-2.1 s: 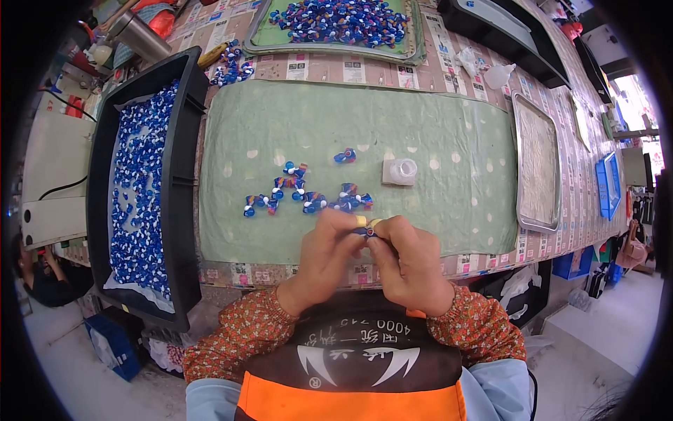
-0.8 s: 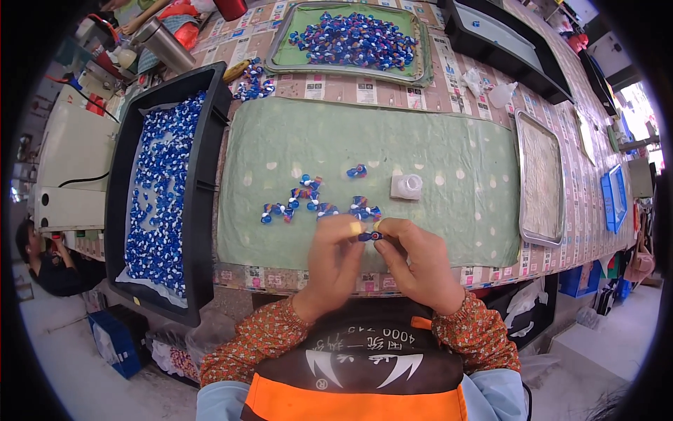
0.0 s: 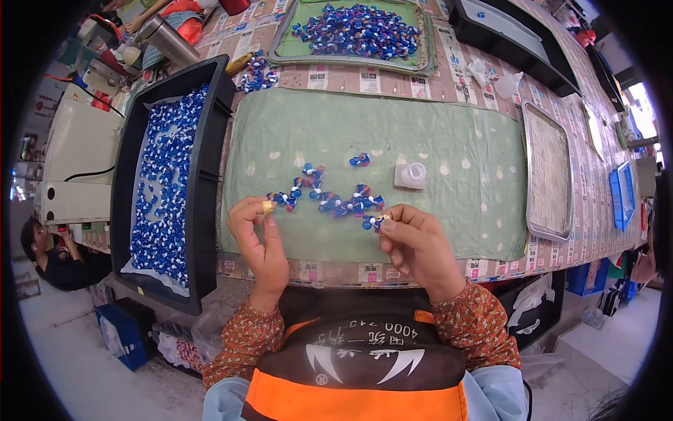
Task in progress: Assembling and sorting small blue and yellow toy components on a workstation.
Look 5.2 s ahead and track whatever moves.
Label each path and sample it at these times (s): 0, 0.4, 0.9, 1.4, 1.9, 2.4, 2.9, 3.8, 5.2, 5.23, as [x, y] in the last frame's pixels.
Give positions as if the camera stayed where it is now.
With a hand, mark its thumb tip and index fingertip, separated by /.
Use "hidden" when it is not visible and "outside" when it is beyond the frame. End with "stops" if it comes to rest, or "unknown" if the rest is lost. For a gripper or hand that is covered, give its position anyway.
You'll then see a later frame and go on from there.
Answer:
bunch of assembled blue toy pieces: [324, 194] [324, 194] [324, 194] [322, 190] [341, 167] [336, 178] [349, 177] [319, 160] hidden hidden
left hand: [271, 217]/[270, 207] [285, 216]/[280, 198] [325, 221]/[298, 181] [377, 232]/[377, 169] [354, 198]/[353, 171] [348, 211]/[340, 160] [348, 196]/[348, 166] [323, 162]/[319, 149] [347, 17]/[342, 5] [346, 17]/[341, 5]
right hand: [384, 225]/[383, 225] [395, 218]/[388, 225] [378, 227]/[380, 220] [418, 227]/[420, 211] [420, 231]/[421, 222] [404, 227]/[406, 216] [404, 224]/[406, 216] [408, 231]/[410, 221] stops

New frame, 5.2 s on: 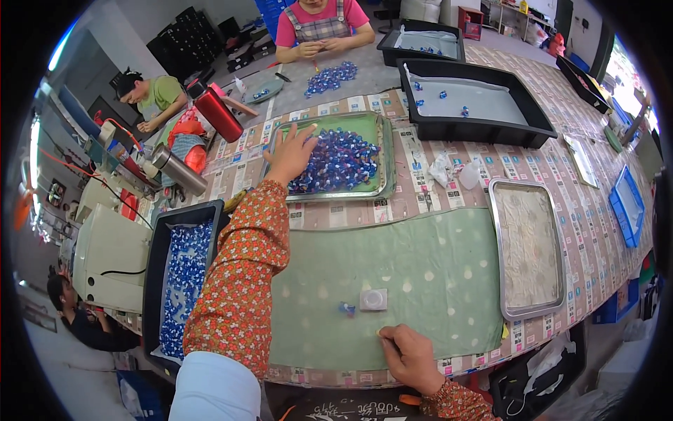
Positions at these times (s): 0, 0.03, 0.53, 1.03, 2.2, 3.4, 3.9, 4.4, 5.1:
single blue toy piece: [347, 308] [347, 308] [347, 308] [347, 308] [292, 154] hidden hidden hidden hidden
left hand: [318, 143]/[314, 129] [317, 143]/[312, 129] [337, 164]/[329, 139] [347, 320]/[335, 289] [305, 154]/[301, 151] [264, 327]/[268, 324] [275, 337]/[281, 333] stops
right hand: [386, 341]/[384, 336] [386, 341]/[385, 336] [387, 340]/[386, 335] [386, 338]/[385, 333] [377, 340]/[376, 331] [501, 296]/[509, 279] [512, 304]/[515, 283] [517, 305]/[523, 286] [511, 284]/[514, 267]

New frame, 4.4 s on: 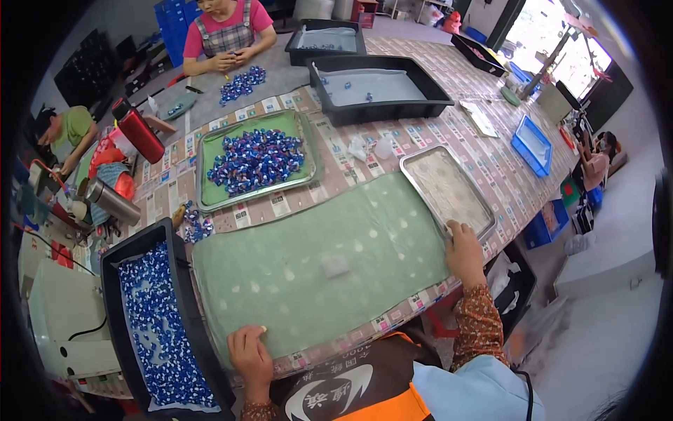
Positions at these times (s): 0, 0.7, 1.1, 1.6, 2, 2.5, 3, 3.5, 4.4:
left hand: [256, 340]/[260, 332] [256, 343]/[260, 334] [261, 342]/[264, 333] [264, 342]/[266, 332] [263, 341]/[266, 331] [260, 345]/[262, 334] [263, 386]/[262, 384] [190, 389]/[169, 374] [212, 351]/[191, 334]
right hand: [451, 241]/[451, 224] [440, 227]/[438, 213] [450, 224]/[446, 208] [442, 227]/[440, 211] [440, 226]/[441, 208] [395, 236]/[392, 228] [368, 243]/[359, 233] [319, 307]/[306, 305] [312, 349]/[303, 348]

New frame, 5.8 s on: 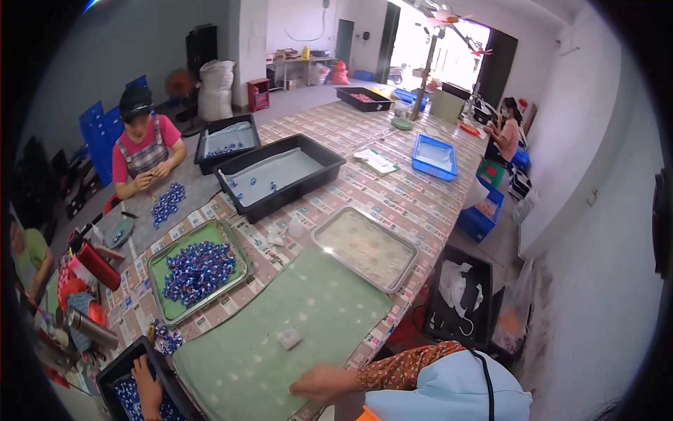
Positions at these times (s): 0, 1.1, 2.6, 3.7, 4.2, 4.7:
left hand: [156, 377]/[141, 358] [179, 420]/[163, 398] [185, 414]/[174, 405] [158, 420]/[162, 416] [163, 417]/[165, 414] [157, 420]/[157, 420]
right hand: [300, 396]/[295, 391] [303, 398]/[296, 393] [310, 386]/[304, 387] [311, 385]/[303, 385] unknown

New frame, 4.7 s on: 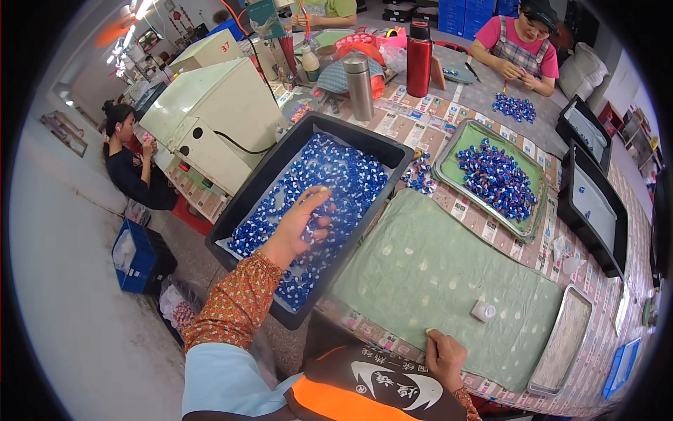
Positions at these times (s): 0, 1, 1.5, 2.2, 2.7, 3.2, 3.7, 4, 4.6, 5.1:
handful of blue and white components: hidden [404, 274] [421, 279] [417, 280] [416, 274] [413, 277] stops
left hand: [324, 193]/[323, 191] [417, 278]/[417, 272] [423, 285]/[432, 278] [416, 288]/[426, 279] [416, 293]/[426, 278] unknown
right hand: [431, 340]/[431, 334] [429, 341]/[430, 333] [421, 344]/[423, 335] [421, 343]/[422, 334] [420, 344]/[421, 335] [420, 343]/[424, 334] [528, 295]/[535, 286] [539, 238]/[550, 218] [540, 225]/[543, 207] [542, 227]/[544, 212]

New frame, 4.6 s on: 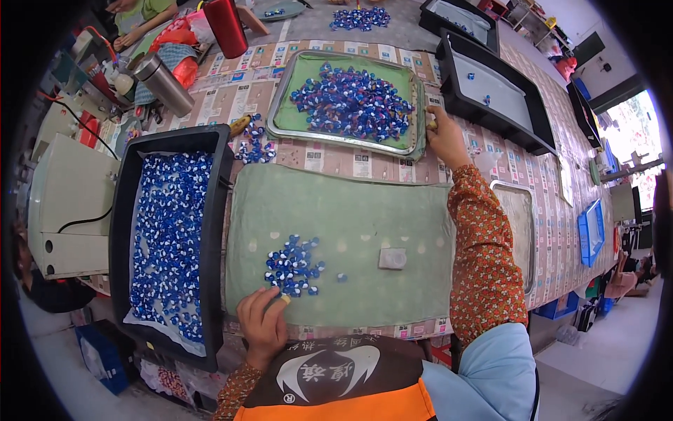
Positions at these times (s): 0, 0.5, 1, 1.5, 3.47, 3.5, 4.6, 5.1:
right hand: [430, 130]/[428, 109] [434, 131]/[431, 114] [457, 142]/[458, 139] [430, 134]/[431, 124] [410, 172]/[414, 166] [411, 172]/[414, 166] [419, 169]/[421, 167] [406, 216]/[414, 209]

